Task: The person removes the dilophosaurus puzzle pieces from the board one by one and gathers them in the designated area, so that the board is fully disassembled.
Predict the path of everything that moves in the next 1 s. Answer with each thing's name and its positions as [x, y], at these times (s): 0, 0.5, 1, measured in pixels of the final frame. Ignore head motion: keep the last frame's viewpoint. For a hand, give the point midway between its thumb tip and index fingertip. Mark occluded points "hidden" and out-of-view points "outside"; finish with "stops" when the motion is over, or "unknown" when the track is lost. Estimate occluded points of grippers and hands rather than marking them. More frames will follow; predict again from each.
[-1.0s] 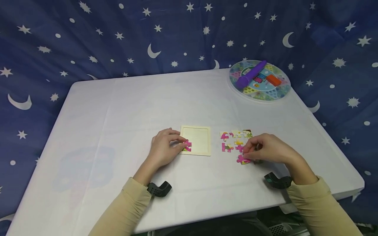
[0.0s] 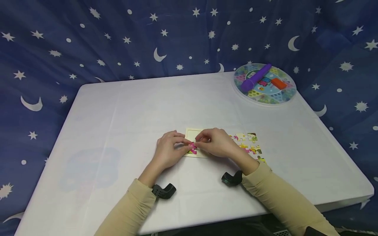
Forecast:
pink and green corner puzzle piece: [193, 148] [193, 150] [215, 150]
right hand: [196, 144] [192, 144] [214, 144]

